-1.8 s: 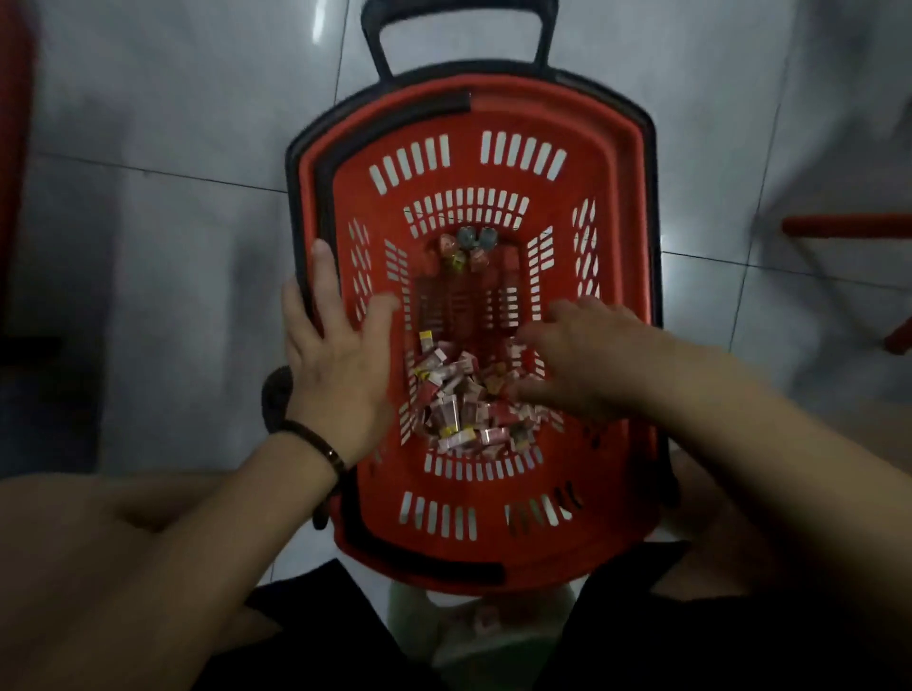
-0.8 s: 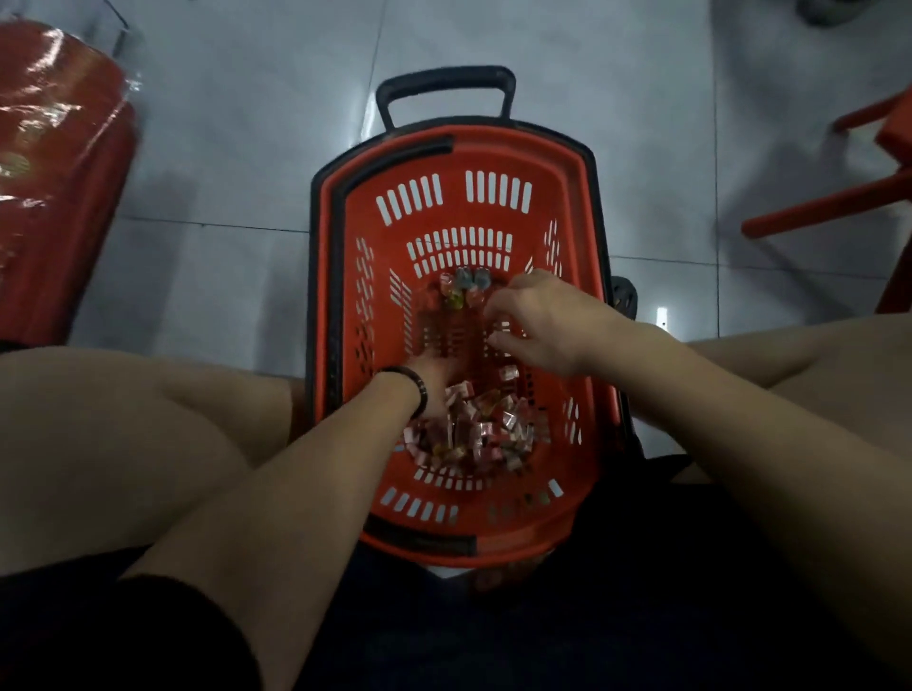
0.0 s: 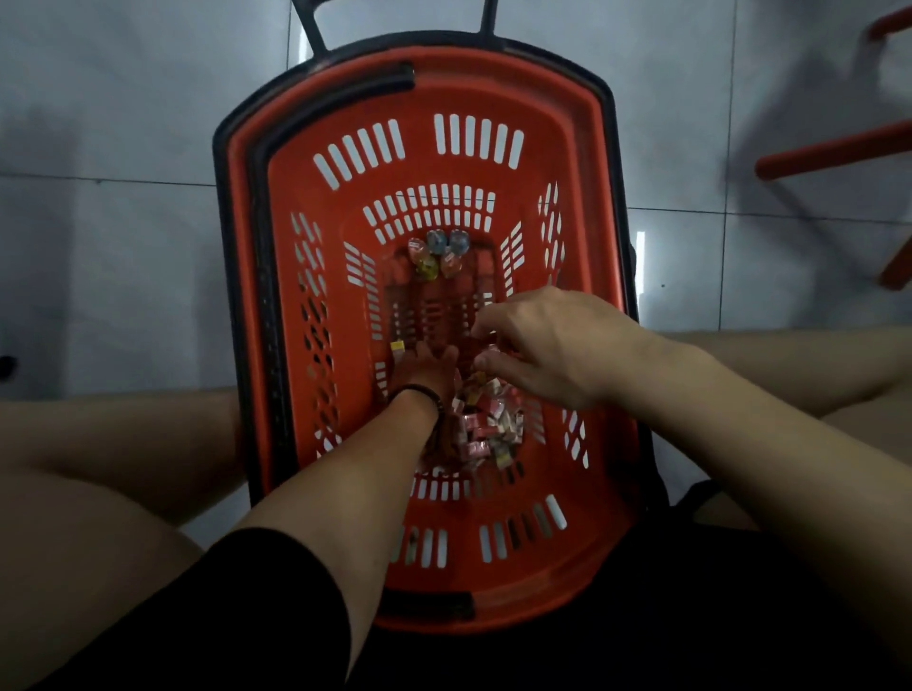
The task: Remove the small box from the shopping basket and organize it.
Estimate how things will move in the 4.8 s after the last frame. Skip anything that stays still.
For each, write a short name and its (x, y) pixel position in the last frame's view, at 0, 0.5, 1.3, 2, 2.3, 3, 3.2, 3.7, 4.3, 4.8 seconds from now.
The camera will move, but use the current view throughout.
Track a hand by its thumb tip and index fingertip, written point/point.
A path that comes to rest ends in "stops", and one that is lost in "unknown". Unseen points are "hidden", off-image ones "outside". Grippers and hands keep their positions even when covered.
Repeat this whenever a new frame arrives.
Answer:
small red and white box: hidden hidden (450, 320) (381, 239) (363, 245) (391, 220) (397, 226) (409, 260) (389, 264) (393, 263)
small white box with yellow end: hidden hidden (443, 372) (371, 421) (354, 406) (336, 391) (284, 349) (173, 260) (167, 244) (181, 166)
left hand: (455, 377)/(448, 356) (442, 373)/(428, 357) (450, 313)/(463, 319) (311, 283)/(391, 293) (346, 262)/(395, 273) (396, 266)/(382, 310) (379, 263)/(368, 297) (294, 218)/(286, 209) (289, 203)/(278, 204) (232, 12)/(262, 128)
right hand: (468, 353)/(479, 335) (465, 360)/(477, 341) (481, 272)/(479, 274) (372, 254)/(368, 228) (371, 274)/(352, 224) (395, 209)/(384, 223) (395, 244)/(389, 257) (402, 279)/(412, 282) (372, 271)/(375, 284) (357, 198)/(342, 210)

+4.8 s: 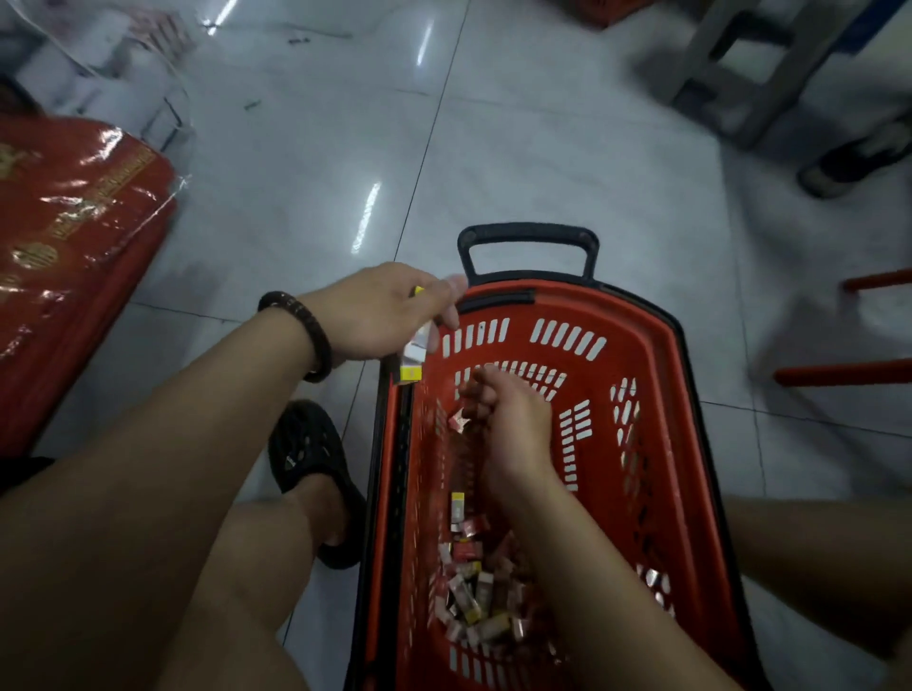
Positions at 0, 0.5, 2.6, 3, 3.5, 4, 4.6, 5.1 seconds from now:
small white box with yellow end: (415, 355) (494, 343) (551, 422) stops
left hand: (466, 270)/(453, 329) (517, 241)/(525, 282) (553, 422)/(546, 421) (550, 437)/(552, 434) (564, 572)/(547, 499) (544, 557)/(547, 526) (554, 574)/(557, 527) (553, 587)/(552, 532)
right hand: (484, 374)/(468, 381) (496, 359)/(491, 359) (611, 379)/(602, 375) (609, 386)/(603, 384) (616, 426)/(623, 426) (613, 436)/(625, 440) (609, 437)/(623, 439) (606, 440)/(620, 440)

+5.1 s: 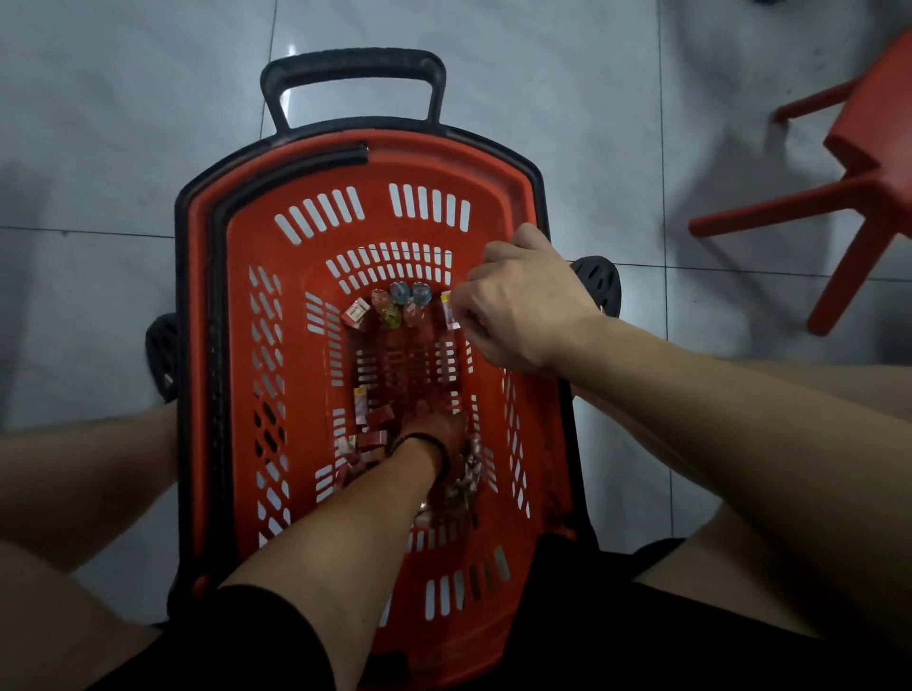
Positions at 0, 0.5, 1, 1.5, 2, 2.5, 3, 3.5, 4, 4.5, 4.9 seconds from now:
small red and white box: hidden hidden (430, 386) (343, 315) (245, 174) (254, 150) (234, 137) (300, 147) (344, 319) (340, 306) (341, 309)
small white box with yellow end: hidden hidden hidden (349, 373) (190, 267) (221, 211) (204, 190) (182, 180) (162, 213) (163, 186) (160, 142)
small red and white box: hidden hidden (402, 386) (289, 344) (89, 167) (158, 116) (155, 123) (141, 122) (140, 155) (144, 130) (104, 74)
small red and white box: hidden hidden hidden (379, 388) (222, 291) (232, 234) (223, 221) (198, 214) (167, 238) (176, 219) (184, 188)
left hand: (457, 459)/(459, 411) (462, 442)/(458, 430) (437, 394)/(450, 383) (328, 322)/(372, 298) (154, 130)/(253, 193) (223, 81)/(257, 117) (222, 127)/(234, 95) (194, 137)/(221, 119) (181, 170)/(209, 160) (179, 149)/(201, 130) (174, 119)/(182, 93)
right hand: (454, 314)/(472, 312) (457, 317)/(473, 317) (442, 304)/(447, 309) (333, 314)/(352, 294) (273, 174)/(252, 157) (264, 180)/(264, 140) (248, 140)/(255, 146) (285, 142)/(291, 147) (330, 315)/(339, 324) (339, 305)/(348, 310) (238, 100)/(233, 150)

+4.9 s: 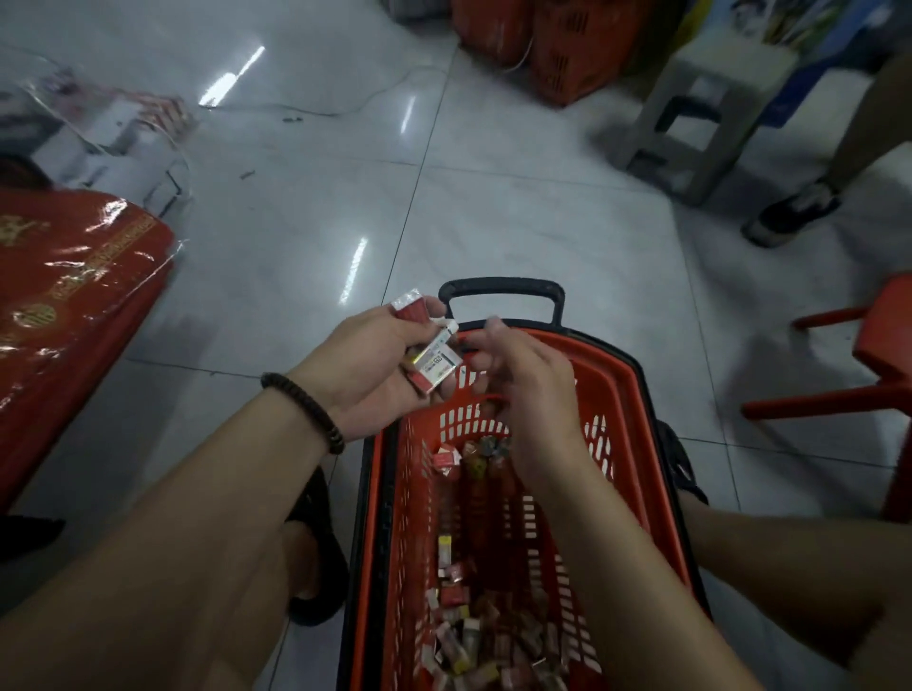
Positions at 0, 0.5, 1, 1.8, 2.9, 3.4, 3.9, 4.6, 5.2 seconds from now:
small white box with yellow end: (435, 345) (499, 322) (518, 410) (493, 334) (532, 460) stops
small white box with yellow end: hidden (443, 331) (418, 338) (465, 346) (525, 463) hidden hidden hidden hidden
small red and white box: (410, 306) (421, 301) (396, 303) (409, 319) (432, 361) (447, 367) (435, 364) (419, 385) (468, 416)
small red and white box: (433, 370) (455, 372) (415, 373) (424, 379) (432, 413) (442, 411) (427, 402) (417, 397) (467, 423)
left hand: (440, 331)/(451, 318) (429, 321)/(460, 310) (413, 326)/(433, 319) (432, 334)/(442, 344) (451, 366)/(439, 355) (464, 370)/(468, 374) (441, 364)/(451, 384) (423, 388)/(428, 329) (424, 356)/(418, 347)
right hand: (491, 326)/(468, 350) (513, 332)/(499, 335) (507, 430)/(496, 427) (482, 343)/(468, 347) (512, 466)/(503, 472) unknown

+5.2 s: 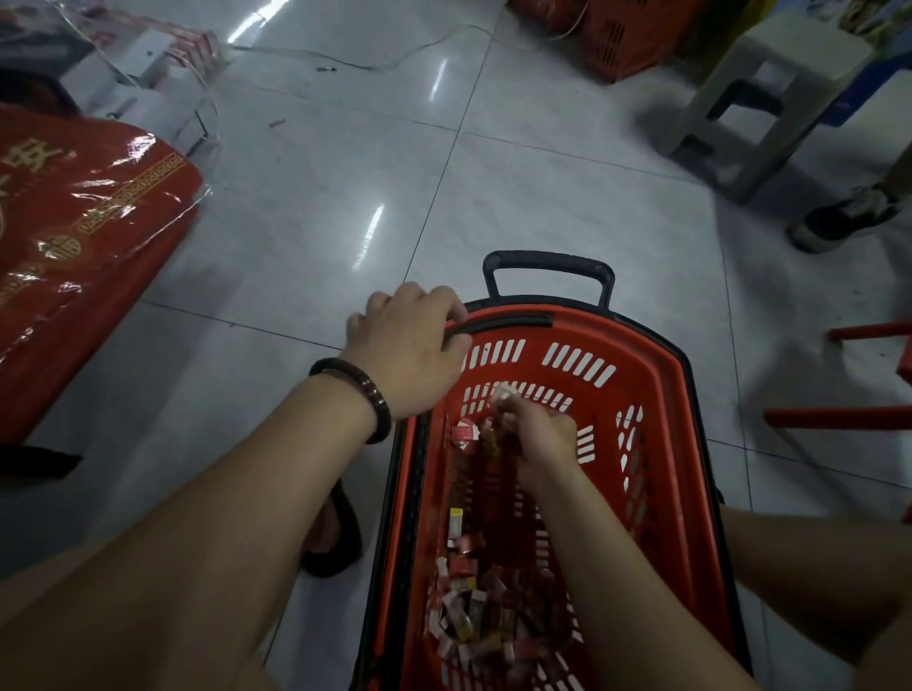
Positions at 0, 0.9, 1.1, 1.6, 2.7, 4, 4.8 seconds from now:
small red and white box: (503, 395) (464, 427) stops
small red and white box: (503, 402) (468, 440) (468, 440) (468, 440) hidden hidden hidden
left hand: (475, 328)/(466, 318) (463, 484)/(445, 485) (431, 545)/(463, 505) (437, 516)/(473, 474) (474, 519)/(471, 491) (574, 380)/(589, 389) (564, 361)/(574, 385)
right hand: (496, 400)/(500, 407) (487, 482)/(484, 477) (450, 573)/(465, 517) (426, 600)/(446, 504) (482, 598)/(478, 583) (597, 438)/(578, 446) (598, 398)/(598, 404)

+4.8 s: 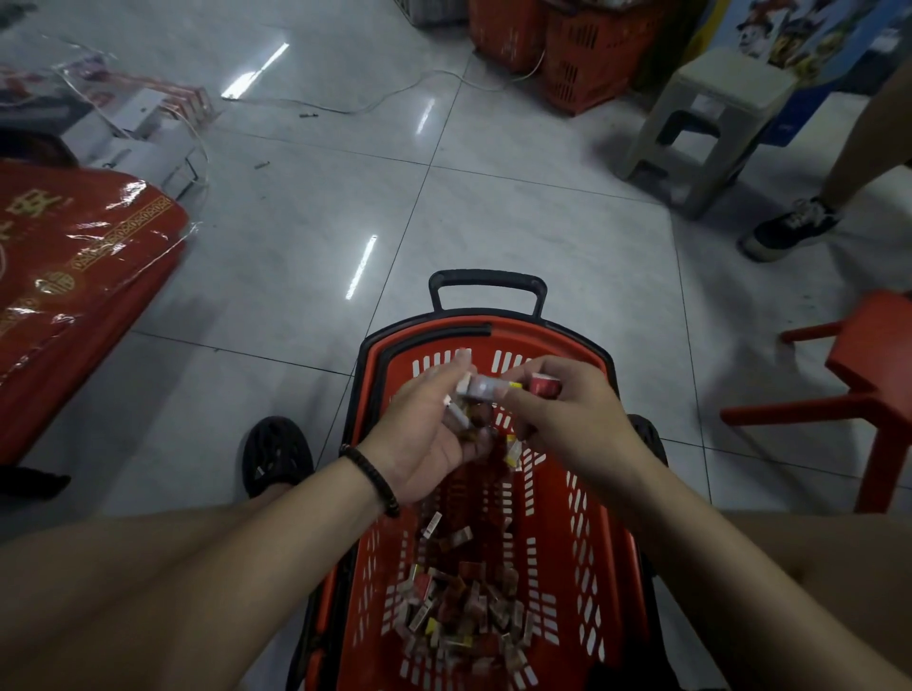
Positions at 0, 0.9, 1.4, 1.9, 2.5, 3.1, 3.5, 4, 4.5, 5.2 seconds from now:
small red and white box: (543, 386) (438, 428) (415, 424) hidden hidden hidden (447, 421) stops
small white box with yellow end: (489, 388) (343, 341) (349, 338) (432, 383) (593, 386) (550, 397) (544, 428) (540, 433) (533, 442) (533, 442)
small white box with yellow end: (456, 415) (339, 353) (353, 339) (424, 364) (537, 381) (521, 397) (521, 411) (521, 427) (521, 441) (521, 441)
left hand: (473, 355)/(489, 377) (376, 336)/(381, 341) (392, 376)/(394, 351) (460, 360)/(470, 370) (539, 380)/(552, 379) (525, 395)/(521, 399) (532, 424)/(522, 442) (518, 439)/(520, 448) (488, 543)/(469, 528) (510, 580)/(508, 540)
right hand: (502, 385)/(503, 390) (434, 439)/(441, 438) (432, 423)/(426, 427) (475, 353)/(459, 362) (561, 382)/(569, 367) (579, 342)/(574, 340) (585, 360)/(584, 369) (574, 370)/(576, 382) (562, 398)/(556, 400) (552, 409)/(558, 414)

